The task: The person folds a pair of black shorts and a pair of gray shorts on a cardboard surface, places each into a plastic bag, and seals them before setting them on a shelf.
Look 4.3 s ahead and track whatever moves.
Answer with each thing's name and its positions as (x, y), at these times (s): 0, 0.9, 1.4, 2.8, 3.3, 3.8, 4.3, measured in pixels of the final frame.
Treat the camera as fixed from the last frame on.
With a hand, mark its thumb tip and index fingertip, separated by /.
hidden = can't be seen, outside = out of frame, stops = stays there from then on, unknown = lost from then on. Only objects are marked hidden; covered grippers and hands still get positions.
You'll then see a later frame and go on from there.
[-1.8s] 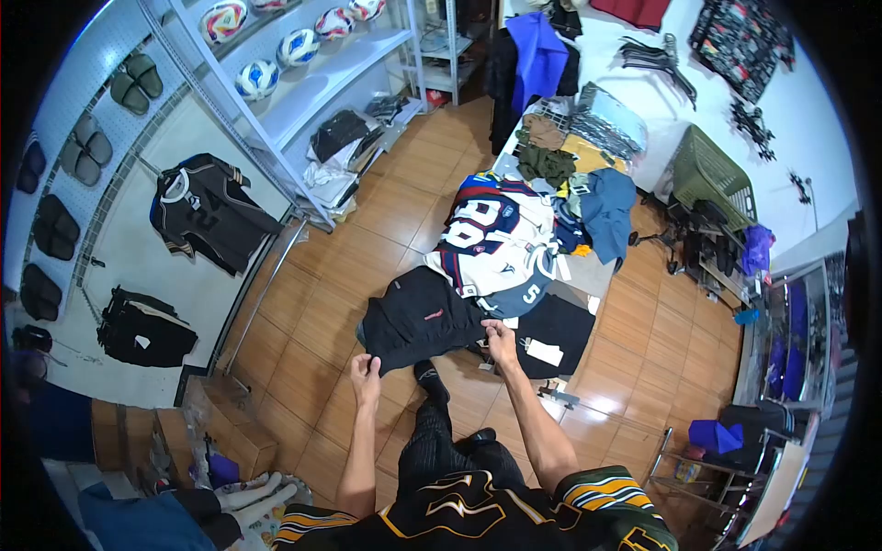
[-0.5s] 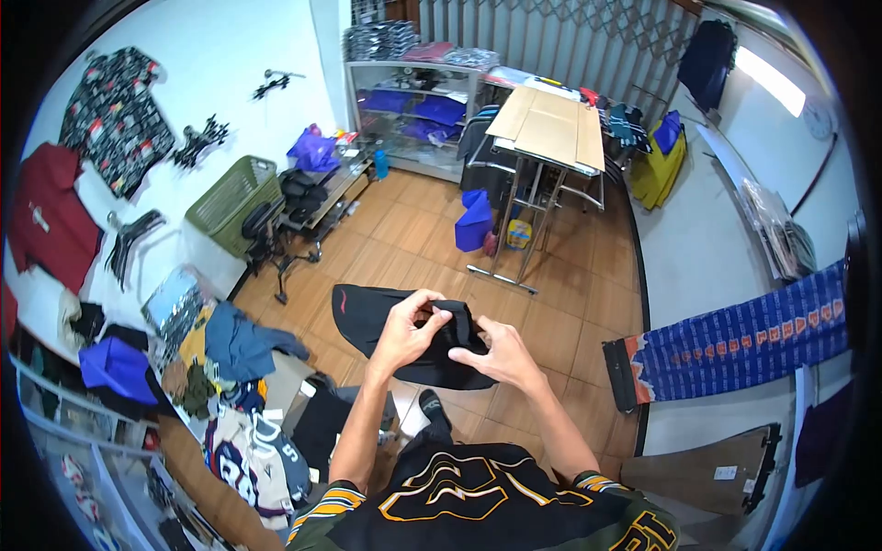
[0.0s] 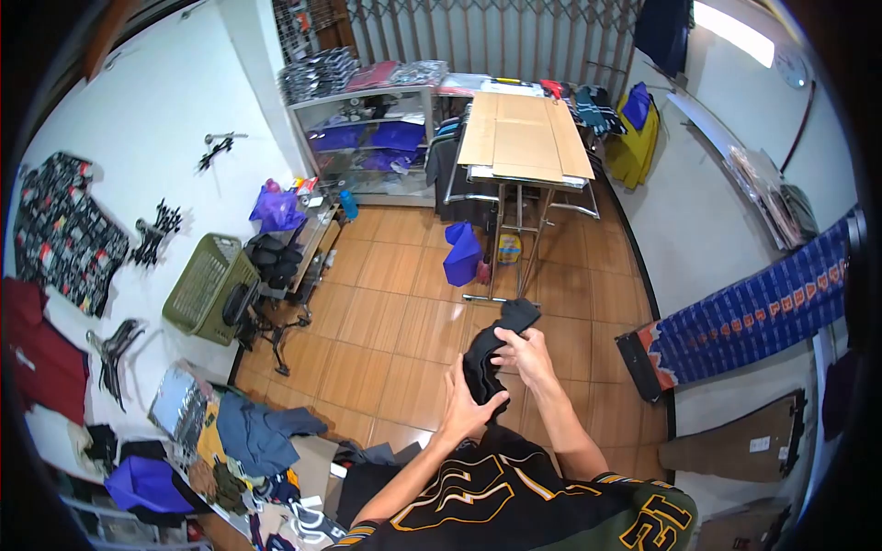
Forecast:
black shorts: (488, 358) (514, 188) (513, 166) (513, 133) (517, 138) (512, 123) (514, 120)
left hand: (503, 393)/(458, 355) (481, 160)/(476, 151) (445, 161)/(445, 157) (475, 108)/(477, 109) (513, 122)/(514, 119) (509, 105)/(507, 104) (511, 102)/(510, 102)
right hand: (499, 328)/(497, 331) (577, 148)/(572, 157) (506, 151)/(518, 143) (511, 119)/(523, 114) (507, 153)/(519, 157) (506, 138)/(518, 140) (509, 134)/(519, 136)

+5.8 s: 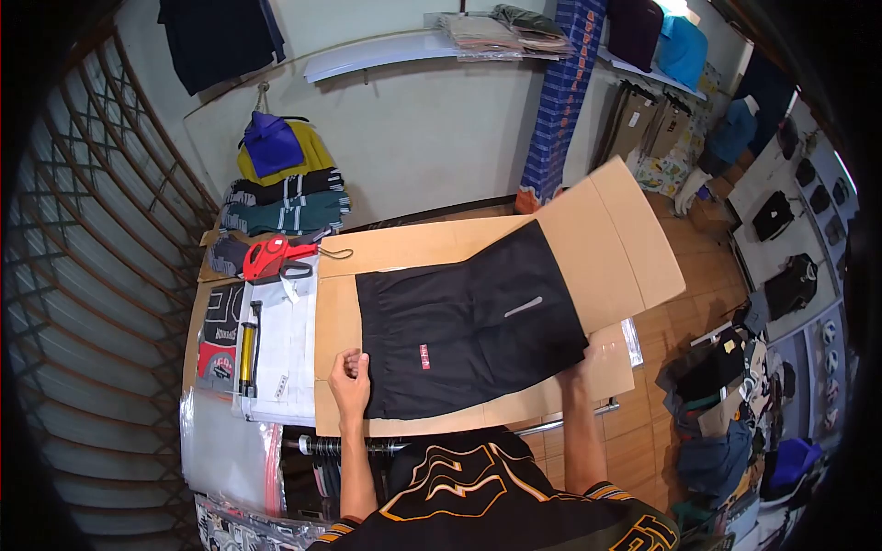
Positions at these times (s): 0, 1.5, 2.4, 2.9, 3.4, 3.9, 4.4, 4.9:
black shorts: (469, 328) (406, 341) (400, 333) (409, 317) (396, 322) (395, 323) (398, 322) (417, 313)
clear plastic bag: hidden hidden hidden hidden hidden (221, 450) (220, 442) (369, 379)
cardboard folding board: (482, 317) (464, 321) stops
left hand: (364, 355)/(358, 354) (420, 375)/(400, 357) (401, 338)/(365, 320) (404, 306)/(390, 292) (309, 384)/(306, 383) (278, 454)/(269, 453) (254, 455)/(246, 458) (432, 355)/(417, 350)
right hand: (595, 329)/(562, 314) (472, 341)/(471, 333) (433, 326)/(440, 304) (443, 367)/(455, 338) (429, 334)/(436, 306) (394, 325)/(403, 292) (404, 327)/(408, 299) (497, 337)/(503, 308)

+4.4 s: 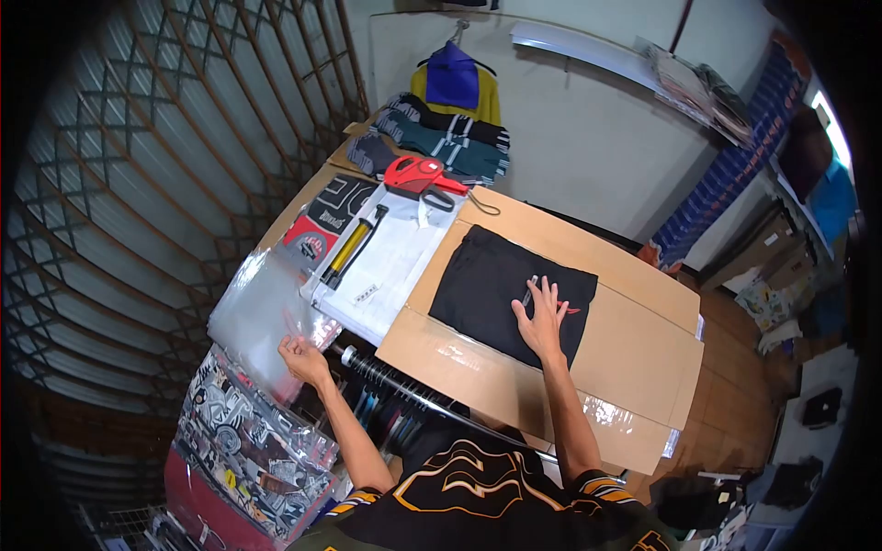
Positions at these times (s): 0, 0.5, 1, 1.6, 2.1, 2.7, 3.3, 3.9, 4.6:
black shorts: (513, 298) (534, 299) (534, 299) (534, 299) (534, 299) (534, 299) (534, 299) (534, 299) (532, 311)
clear plastic bag: (273, 311) (465, 334) (591, 379) (648, 371) (715, 376) (693, 386) (700, 383) (674, 379) (668, 372)
left hand: (299, 339)/(289, 338) (529, 344)/(519, 333) (638, 412)/(633, 399) (667, 410)/(670, 401) (683, 388)/(691, 380) (704, 343)/(699, 331) (705, 331)/(699, 326) (655, 310)/(659, 309) (611, 297)/(625, 287)
right hand: (515, 305)/(531, 283) (589, 361)/(607, 339) (652, 387)/(656, 373) (689, 399)/(690, 398) (708, 434)/(706, 438) (685, 424)/(689, 428) (692, 430)/(692, 436) (622, 408)/(622, 413) (602, 391)/(605, 393)

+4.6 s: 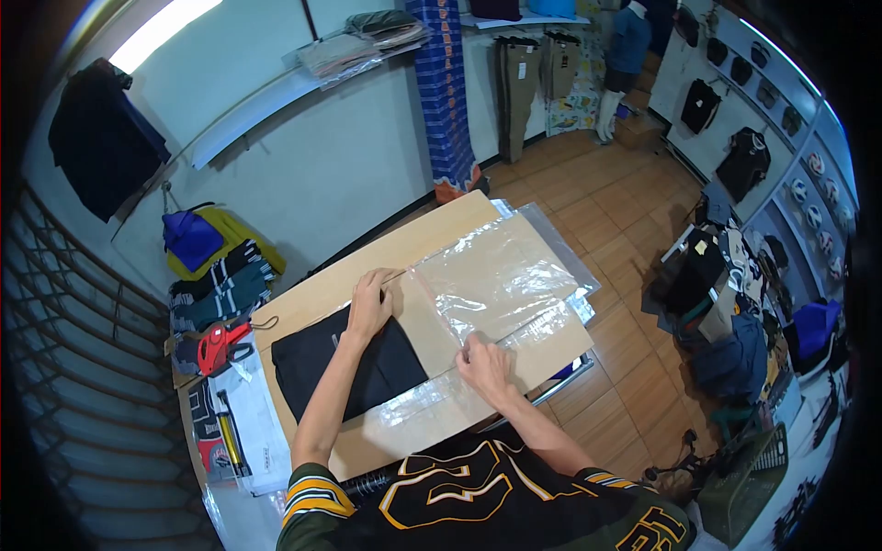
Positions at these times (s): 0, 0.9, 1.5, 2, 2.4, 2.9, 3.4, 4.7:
black shorts: (350, 364) (384, 341) (393, 331) (408, 322) (468, 287) (497, 279) (514, 274) (568, 238)
clear plastic bag: (499, 278) (499, 273) (503, 278) (498, 280) (505, 272) (514, 271) (509, 279) (560, 245)
left hand: (388, 290)/(391, 271) (438, 314)/(429, 290) (412, 346)/(399, 316) (414, 372)/(387, 332) (466, 335)/(447, 302) (475, 350)/(456, 304) (500, 336)/(478, 296) (456, 322)/(443, 313)
right hand: (463, 353)/(470, 350) (451, 319)/(456, 318) (463, 345)/(465, 335) (468, 355)/(461, 335) (483, 350)/(486, 334) (597, 282)/(608, 270) (580, 268)/(587, 260) (602, 210)/(596, 203)

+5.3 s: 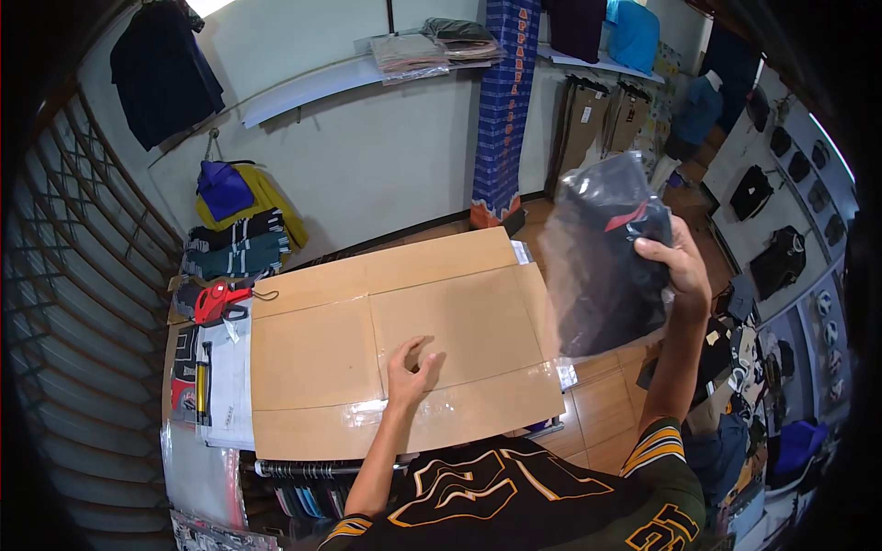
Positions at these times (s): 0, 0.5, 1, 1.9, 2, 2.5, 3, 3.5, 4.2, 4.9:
black shorts: (611, 262) (456, 328) (458, 325) (468, 320) stops
clear plastic bag: (608, 262) (452, 338) (457, 333) (465, 329) stops
left hand: (432, 355)/(425, 339) (395, 379)/(390, 380) (408, 380)/(394, 369) (385, 372)/(385, 370) (385, 371)/(386, 369) (382, 374)/(384, 371) (383, 374)/(378, 373) stops
right hand: (639, 245)/(629, 226) (485, 271)/(491, 254) (504, 389)/(519, 373) (510, 409)/(520, 407) (509, 412)/(514, 412) (512, 412)/(517, 411) (511, 412)/(522, 411) (507, 412)/(521, 409) (498, 412)/(516, 407) (495, 410)/(513, 406)

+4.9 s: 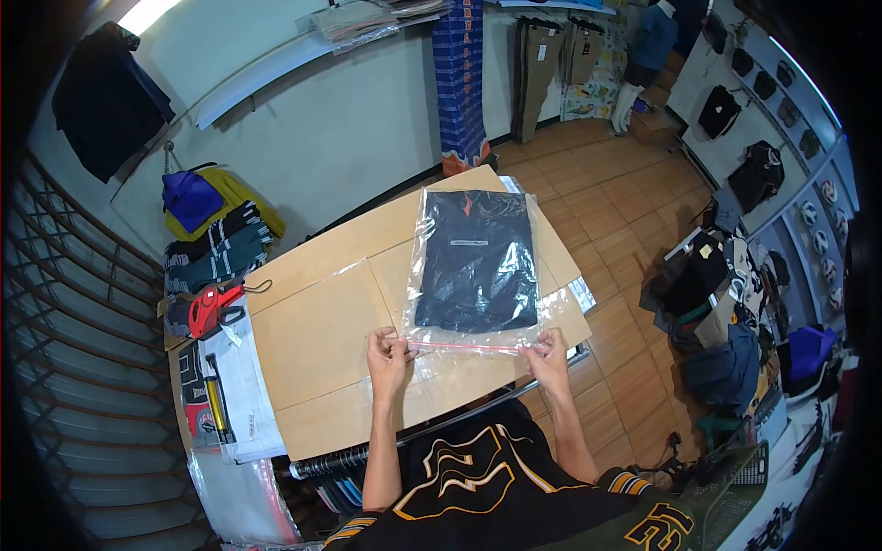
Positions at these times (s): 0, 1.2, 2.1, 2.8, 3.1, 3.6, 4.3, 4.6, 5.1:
left hand: (402, 337)/(393, 331) (401, 337)/(395, 331) (409, 338)/(399, 333) (414, 338)/(402, 331) (417, 339)/(406, 329) (422, 338)/(410, 327) (429, 340)/(415, 327) (431, 341)/(417, 327) (437, 341)/(423, 329)
right hand: (522, 347)/(539, 339) (514, 348)/(526, 341) (507, 349)/(520, 345) stops

